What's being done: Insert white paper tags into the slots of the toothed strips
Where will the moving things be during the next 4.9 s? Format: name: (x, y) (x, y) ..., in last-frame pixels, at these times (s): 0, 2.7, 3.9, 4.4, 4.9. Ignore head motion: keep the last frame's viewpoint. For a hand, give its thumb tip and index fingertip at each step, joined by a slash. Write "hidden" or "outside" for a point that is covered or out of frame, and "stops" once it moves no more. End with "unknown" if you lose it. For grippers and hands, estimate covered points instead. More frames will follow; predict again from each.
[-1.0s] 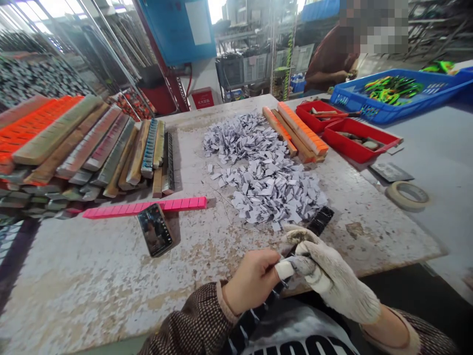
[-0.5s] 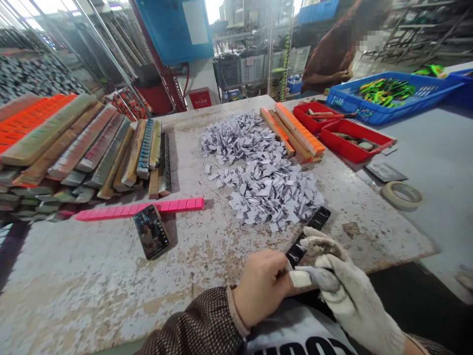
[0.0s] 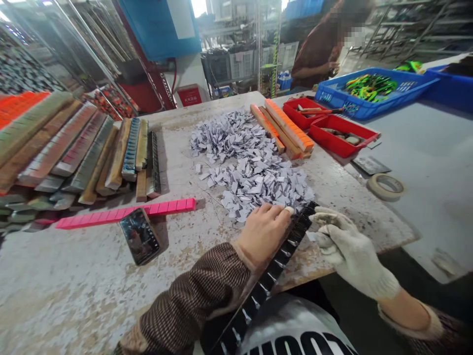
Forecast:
black slotted strip: (266, 284) hidden (269, 278) stops
white paper tag: hidden hidden (263, 215) (281, 237) (306, 262)
left hand: (290, 227)/(291, 221) (269, 217)/(267, 212) (260, 218)/(256, 218) (280, 241)/(267, 255) (303, 269)/(278, 282)

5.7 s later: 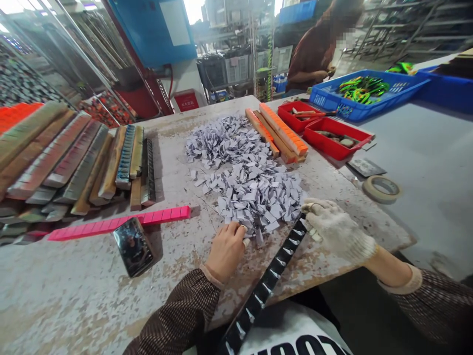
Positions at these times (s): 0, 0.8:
black slotted strip: (269, 281) (259, 289)
right hand: (307, 221)/(303, 219) (291, 238)/(295, 234)

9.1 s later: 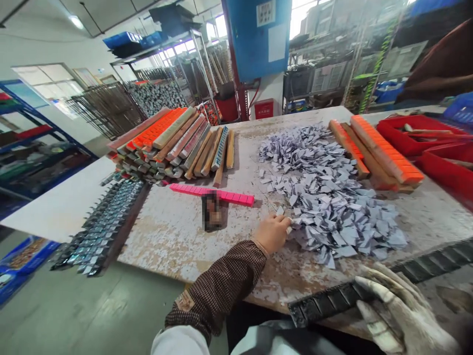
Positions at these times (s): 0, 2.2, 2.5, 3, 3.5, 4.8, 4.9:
black slotted strip: hidden (371, 286) (369, 289) (395, 277) (391, 276) (404, 272) (405, 274)
white paper tag: hidden (330, 304) (326, 319) (325, 311) (325, 307) hidden hidden
left hand: (285, 230)/(291, 228) (330, 310)/(308, 313) (332, 339)/(316, 328) (320, 329)/(312, 299) (328, 324)/(316, 302) (282, 250)/(284, 249) (282, 251)/(285, 252)

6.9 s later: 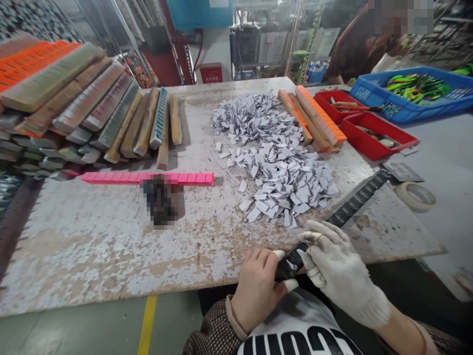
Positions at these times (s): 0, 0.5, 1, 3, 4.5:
black slotted strip: (338, 219) (335, 220) (332, 223) (339, 217) (331, 226)
white paper tag: hidden hidden (252, 213) (308, 269) (303, 259)
left hand: (289, 284)/(282, 260) (294, 286)/(284, 262) (253, 219)/(251, 207) (311, 287)/(289, 286) (302, 292)/(278, 271)
right hand: (306, 251)/(303, 252) (299, 248)/(295, 250) (292, 262)/(294, 266) (315, 256)/(306, 258) (305, 246)/(298, 249)

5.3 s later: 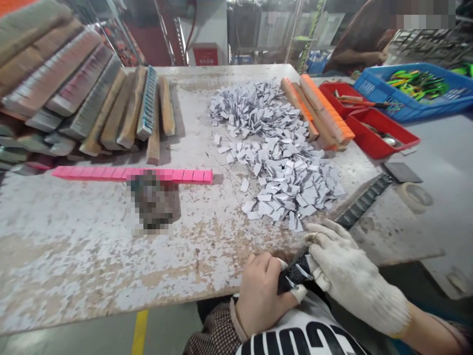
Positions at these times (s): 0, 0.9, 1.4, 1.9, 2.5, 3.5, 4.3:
black slotted strip: (342, 225) (343, 225) (336, 234) (349, 233) (351, 233) (347, 232) (336, 229)
white paper tag: (310, 262) (302, 271) hidden hidden hidden hidden hidden
white paper tag: hidden hidden (247, 207) (284, 231) (315, 267) (315, 270) (306, 260)
left hand: (295, 289)/(283, 275) (298, 288)/(282, 274) (244, 213)/(243, 210) (285, 238)/(275, 236) (330, 283)/(292, 292) (324, 301)/(293, 277) (290, 293)/(283, 269)
right hand: (313, 252)/(308, 255) (312, 257)/(308, 261) (304, 269)/(306, 277) (310, 244)/(312, 233) (324, 259)/(327, 268) (325, 264)/(320, 263) (308, 255)/(304, 255)

